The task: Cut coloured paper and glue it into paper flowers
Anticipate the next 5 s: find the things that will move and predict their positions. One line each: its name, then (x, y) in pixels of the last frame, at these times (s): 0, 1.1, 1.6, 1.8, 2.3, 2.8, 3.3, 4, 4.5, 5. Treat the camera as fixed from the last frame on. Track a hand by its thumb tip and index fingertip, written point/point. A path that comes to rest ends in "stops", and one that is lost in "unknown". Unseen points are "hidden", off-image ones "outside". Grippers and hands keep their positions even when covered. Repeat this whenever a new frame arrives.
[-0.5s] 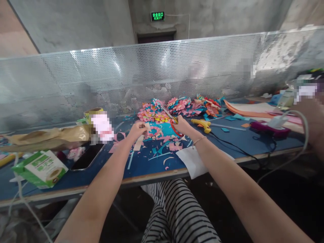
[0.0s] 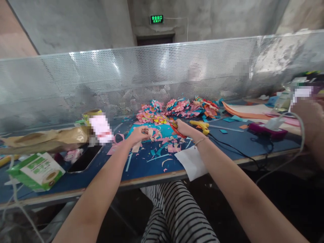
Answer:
red and yellow scissors: (173, 126) (164, 126) (168, 123) (169, 122) (166, 124) (165, 124) (164, 125) (161, 130) stops
small pink paper piece: hidden (160, 135) (160, 134) (159, 133) (159, 133) (159, 132) (157, 132) (141, 122) (143, 122) (144, 122)
left hand: (151, 137)/(150, 132) (159, 136)/(158, 136) (159, 135)/(156, 138) (158, 135)/(155, 138) (158, 136)/(156, 136) (160, 134)/(158, 134) (158, 134)/(154, 136) (144, 121)/(141, 124) stops
right hand: (171, 135)/(173, 126) (161, 133)/(163, 124) (161, 127)/(167, 121) (163, 126)/(169, 120) (160, 129)/(167, 121) (159, 128)/(165, 121) (159, 130)/(165, 123) (157, 135)/(162, 130) stops

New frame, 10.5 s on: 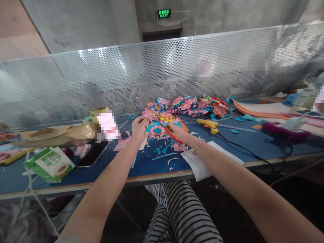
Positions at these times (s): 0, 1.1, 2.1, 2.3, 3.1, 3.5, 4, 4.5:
small pink paper piece: (147, 119) (148, 116) (149, 117) (149, 117) (151, 119) (154, 119) (153, 120) (154, 122)
left hand: (149, 118)/(147, 120) (151, 118)/(149, 119) (153, 116)/(150, 120) (152, 116)/(149, 121) (155, 118)/(152, 121) (158, 120)/(154, 123) (157, 121)/(153, 123) (157, 124)/(153, 124)
right hand: (163, 132)/(168, 130) (163, 130)/(169, 129) (163, 131)/(167, 131) (163, 130)/(168, 131) (163, 128)/(168, 130) (162, 129)/(169, 131) (165, 125)/(171, 125) (175, 132)/(177, 128)

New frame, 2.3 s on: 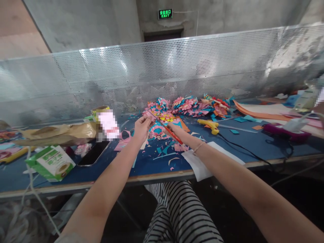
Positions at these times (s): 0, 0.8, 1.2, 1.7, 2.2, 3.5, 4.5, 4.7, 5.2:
red and yellow scissors: (168, 129) (167, 129) (167, 129) (172, 126) (174, 129) (189, 132) (189, 132) (189, 132) (177, 131)
small pink paper piece: (150, 117) (152, 118) (155, 119) (154, 120) (155, 122) (162, 125) (164, 124) (158, 124) (155, 124)
left hand: (153, 116)/(150, 120) (156, 117)/(153, 121) (159, 120)/(155, 123) (158, 120)/(154, 123) (157, 124)/(154, 123) (164, 125)/(162, 125) (165, 128)/(163, 126) (161, 126)/(157, 123) (157, 125)/(155, 123)
right hand: (164, 130)/(168, 131) (164, 128)/(169, 130) (163, 129)/(169, 130) (165, 125)/(172, 125) (175, 131)/(177, 127) (164, 126)/(165, 126) (166, 123)/(167, 123) unknown

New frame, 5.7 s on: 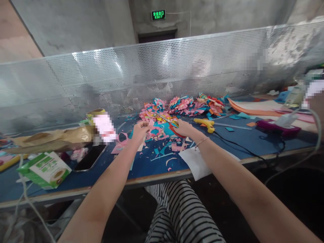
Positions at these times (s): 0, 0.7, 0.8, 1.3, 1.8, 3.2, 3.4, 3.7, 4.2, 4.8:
red and yellow scissors: (172, 126) (168, 129) (168, 128) (169, 129) (175, 130) (181, 133) stops
yellow hot glue gun: (205, 124) (205, 124) (205, 124) (205, 124) (205, 124) (196, 115) (196, 115) (195, 114) (193, 112) (169, 125)
small pink paper piece: (151, 124) (150, 124) (150, 124) (151, 125) (151, 126) (161, 135) stops
left hand: (153, 126)/(150, 124) (154, 125)/(151, 124) (154, 125)/(151, 124) (154, 125)/(150, 125) (154, 126)/(151, 125) (163, 143)/(161, 141) (164, 140)/(161, 139) (163, 138)/(162, 137) (161, 139)/(159, 137) (147, 128)/(147, 129)
right hand: (169, 127)/(176, 124) (165, 130)/(169, 126) (165, 130)/(168, 126) (166, 130)/(169, 127) (176, 128)/(180, 123) (199, 119)/(201, 115) (197, 119)/(200, 115) (197, 121)/(200, 116) (191, 116)/(194, 118) (174, 131)/(175, 125)

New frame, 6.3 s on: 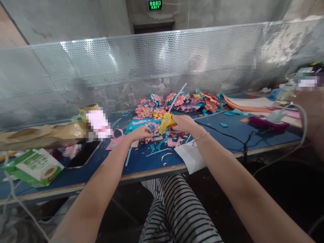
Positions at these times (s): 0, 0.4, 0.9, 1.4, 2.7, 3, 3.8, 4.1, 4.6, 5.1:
yellow hot glue gun: (167, 122) (168, 121) (169, 120) (163, 123) (168, 122) (178, 113) (203, 120) stops
left hand: (153, 137)/(151, 138) (153, 137)/(151, 137) (153, 136)/(151, 137) (152, 135)/(151, 135) (152, 137)/(151, 137) (152, 137)/(151, 137) (157, 132)/(151, 128) (157, 133)/(152, 128) (153, 133)/(150, 133) (152, 139)/(148, 139)
right hand: (172, 127)/(173, 121) (174, 126)/(175, 121) (174, 126)/(175, 119) (169, 128)/(171, 123) (176, 125)/(175, 122) (178, 120)/(183, 115) (159, 126)/(160, 127) (158, 130)/(160, 133) (161, 132)/(163, 134) (160, 134)/(161, 137)

